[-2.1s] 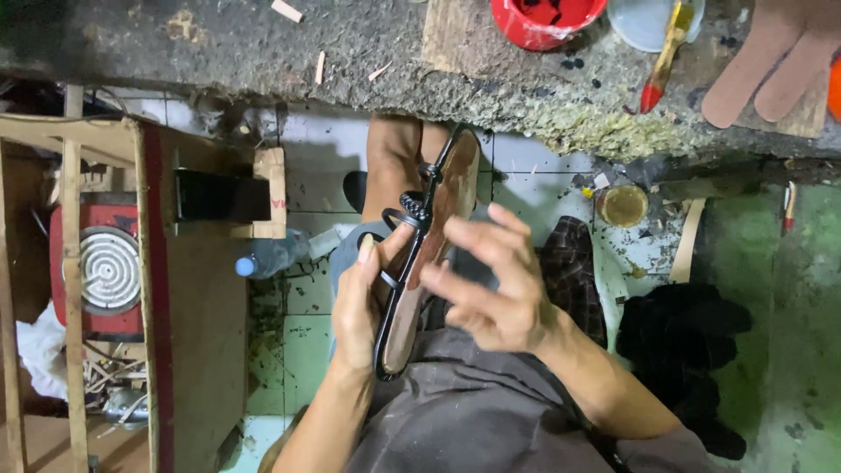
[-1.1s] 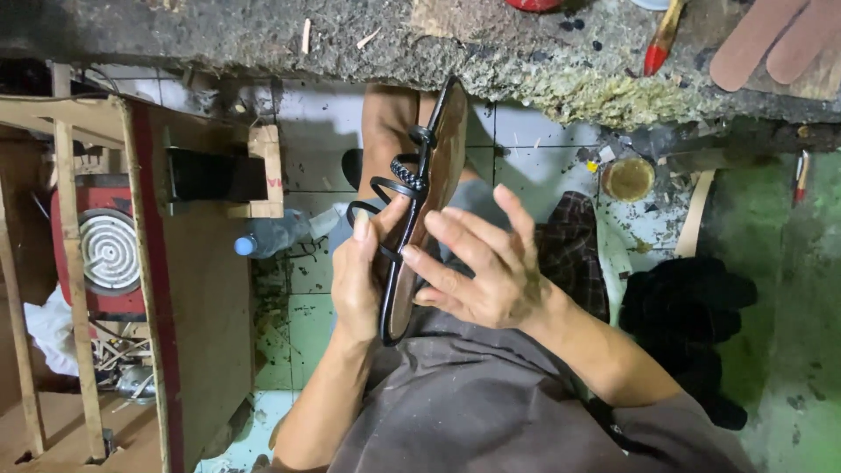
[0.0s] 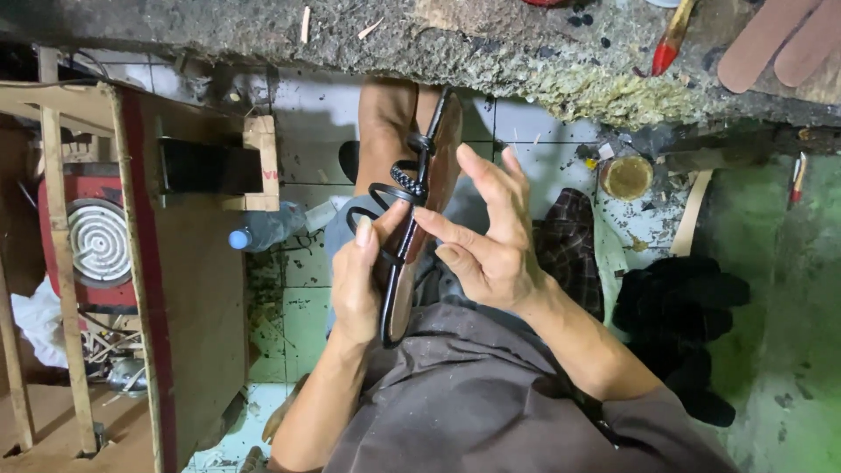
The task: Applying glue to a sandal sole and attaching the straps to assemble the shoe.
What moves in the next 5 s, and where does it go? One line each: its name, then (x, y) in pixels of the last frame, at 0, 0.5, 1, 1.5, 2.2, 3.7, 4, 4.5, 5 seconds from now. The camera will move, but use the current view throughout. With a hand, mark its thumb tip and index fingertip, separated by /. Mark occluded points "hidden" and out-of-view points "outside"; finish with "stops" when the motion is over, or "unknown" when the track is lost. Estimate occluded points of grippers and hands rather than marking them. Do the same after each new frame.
black strappy sandal with brown sole: (413, 218) (424, 211) (418, 199) (382, 204) (424, 201) (417, 192) (423, 202) (421, 207) (427, 202)
left hand: (366, 228)/(406, 204) (367, 225)/(409, 190) (376, 225)/(411, 193) (311, 207)/(357, 169) (364, 207)/(406, 168) (316, 214)/(383, 154) (312, 240)/(383, 164) (316, 252)/(345, 163) (325, 228)/(357, 152)
right hand: (448, 248)/(419, 212) (436, 290)/(410, 247) (451, 241)/(418, 245) outside (427, 284)/(399, 233) (486, 214)/(480, 178) (443, 352)/(394, 305) (443, 303)/(407, 259) (434, 324)/(398, 252)

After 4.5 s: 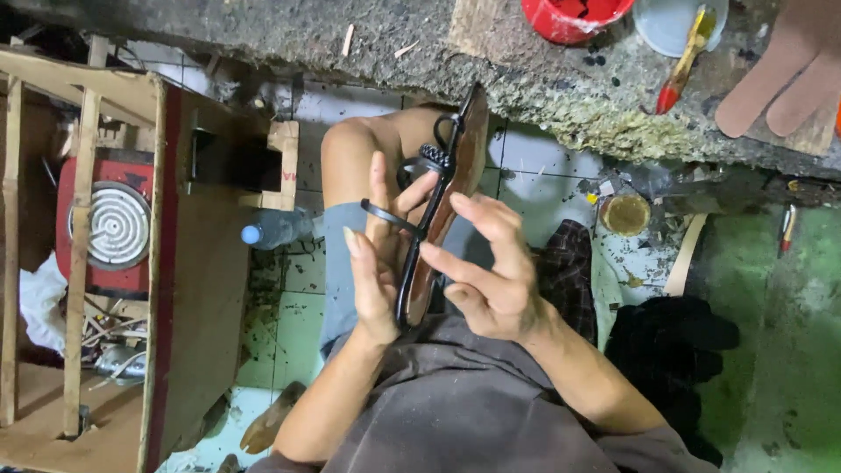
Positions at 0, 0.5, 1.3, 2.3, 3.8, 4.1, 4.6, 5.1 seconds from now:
black strappy sandal with brown sole: (438, 208) (442, 205) (439, 213) (412, 201) (453, 264) (446, 264) stops
left hand: (339, 239)/(371, 163) (348, 219)/(382, 155) (354, 205)/(392, 157) (325, 207)/(354, 152) (418, 201)/(465, 187) (443, 194)/(476, 214) (444, 193)/(478, 224) (443, 198)/(473, 229)
right hand: (453, 295)/(422, 253) (442, 315)/(415, 245) (423, 343)/(398, 290) (490, 279)/(435, 261) (443, 333)/(416, 267) (447, 338)/(419, 275) (455, 334)/(425, 274) (453, 333)/(431, 270)

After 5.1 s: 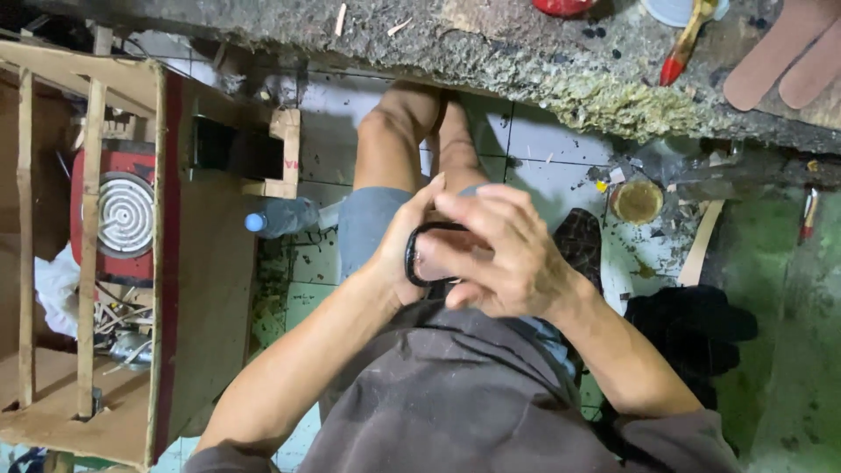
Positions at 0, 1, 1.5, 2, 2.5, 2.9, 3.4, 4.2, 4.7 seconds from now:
black strappy sandal with brown sole: (440, 247) (408, 155) (255, 212) (382, 247) (406, 274) (414, 287) (408, 287) (385, 252) (409, 266)
left hand: (441, 180)/(473, 212) (317, 182)/(370, 184) (189, 186)/(214, 202) (348, 209)/(375, 164) (382, 240)/(351, 267) (396, 250)/(362, 276) (397, 245)/(370, 272) (352, 204)/(355, 238) (390, 220)/(372, 253)
right hand: (444, 310)/(423, 247) (519, 182)/(528, 180) outside (479, 176)/(443, 159) (424, 248)/(407, 196) (430, 240)/(423, 185) (437, 249)/(429, 192) outside (446, 246)/(430, 189)

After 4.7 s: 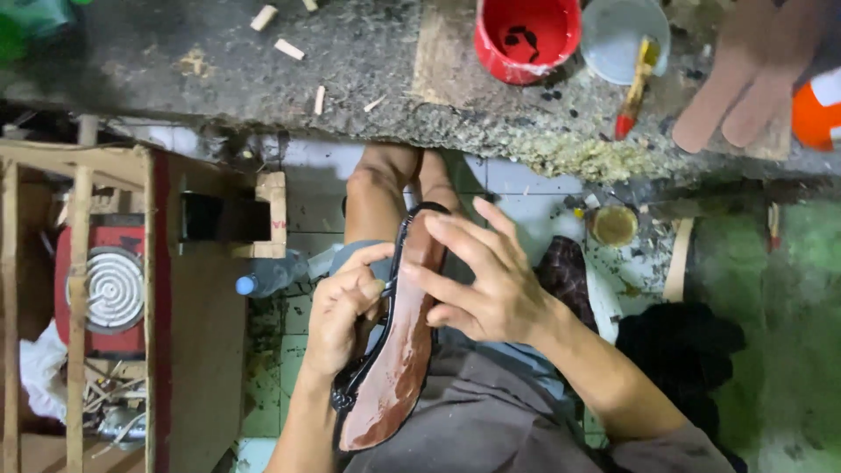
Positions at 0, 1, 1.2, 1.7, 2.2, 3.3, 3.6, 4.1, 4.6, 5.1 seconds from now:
black strappy sandal with brown sole: (401, 328) (412, 340) (414, 338) (414, 333) (414, 334) (415, 333) (406, 334) (404, 296) (375, 277) (389, 270)
left hand: (378, 286)/(364, 320) (397, 294)/(384, 327) (401, 293)/(386, 327) (398, 289)/(382, 323) (402, 287)/(394, 321) (401, 288)/(409, 316) (388, 273)/(388, 302) (325, 280)/(359, 284) (296, 305)/(358, 269) (328, 306)/(331, 336)
right hand: (435, 311)/(414, 256) (443, 334)/(424, 286) (449, 338)/(425, 288) (449, 352)/(425, 307) (442, 342)/(419, 303) (430, 382)/(420, 352) (475, 256)/(455, 238) (480, 211)/(473, 219) (521, 26)/outside (436, 291)/(406, 243)

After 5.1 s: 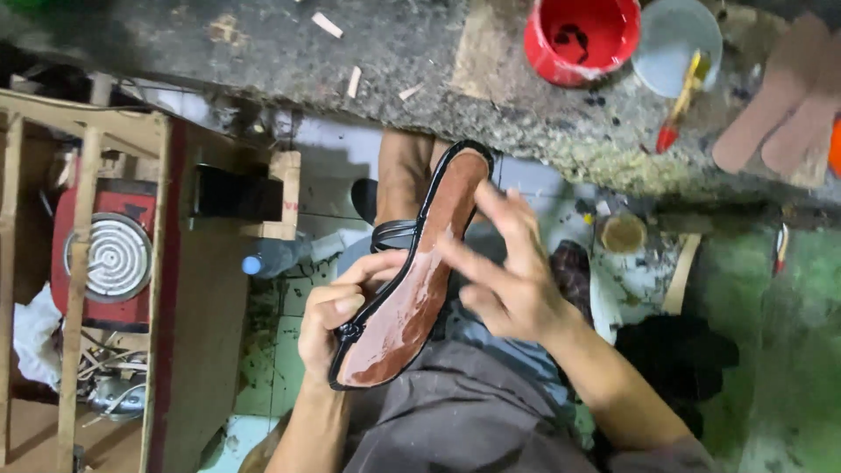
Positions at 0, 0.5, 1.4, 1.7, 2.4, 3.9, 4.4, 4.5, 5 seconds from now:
black strappy sandal with brown sole: (420, 269) (432, 288) (436, 310) (439, 312) (432, 298) (431, 287) (435, 296) stops
left hand: (357, 302)/(355, 332) (375, 326)/(365, 349) (391, 329)/(384, 358) (394, 326)/(385, 355) (365, 325)/(364, 347) (383, 324)/(367, 351) (387, 328)/(376, 356) (386, 328)/(372, 355) (395, 327)/(380, 361)
right hand: (471, 297)/(441, 243) (484, 322)/(453, 268) (438, 333)/(470, 316) (443, 322)/(478, 306) (511, 289)/(499, 248) (470, 299)/(444, 249) (478, 314)/(452, 271) (485, 298)/(461, 252) (466, 314)/(450, 271)

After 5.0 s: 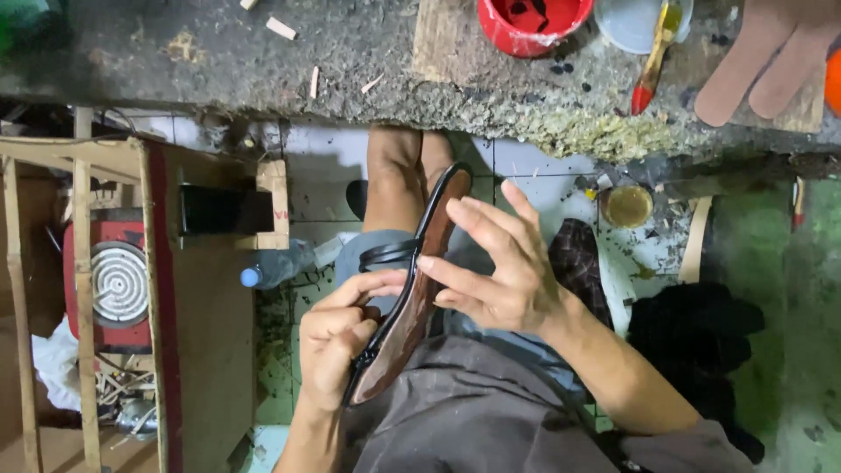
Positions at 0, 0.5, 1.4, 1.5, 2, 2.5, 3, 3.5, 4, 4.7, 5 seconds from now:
black strappy sandal with brown sole: (413, 286) (414, 278) (427, 283) (427, 284) (424, 280) (390, 267) (344, 255) (371, 234) (402, 228) (416, 257) (421, 252)
left hand: (371, 322)/(360, 356) (370, 317)/(361, 352) (389, 317)/(377, 346) (394, 318)/(376, 346) (377, 317)/(368, 349) (326, 298)/(334, 323) (283, 278)/(295, 271) (309, 273)/(350, 254) (359, 280)/(366, 305) (370, 302)/(360, 341) (378, 301)/(368, 337)
right hand: (440, 301)/(420, 260) (457, 295)/(435, 267) (440, 241)/(496, 149) (425, 251)/(480, 154) (488, 165)/(557, 98) (554, 139)/(637, 54) (559, 23)/outside outside/(560, 15) (435, 303)/(403, 268) (441, 285)/(418, 240) (437, 318)/(418, 275)

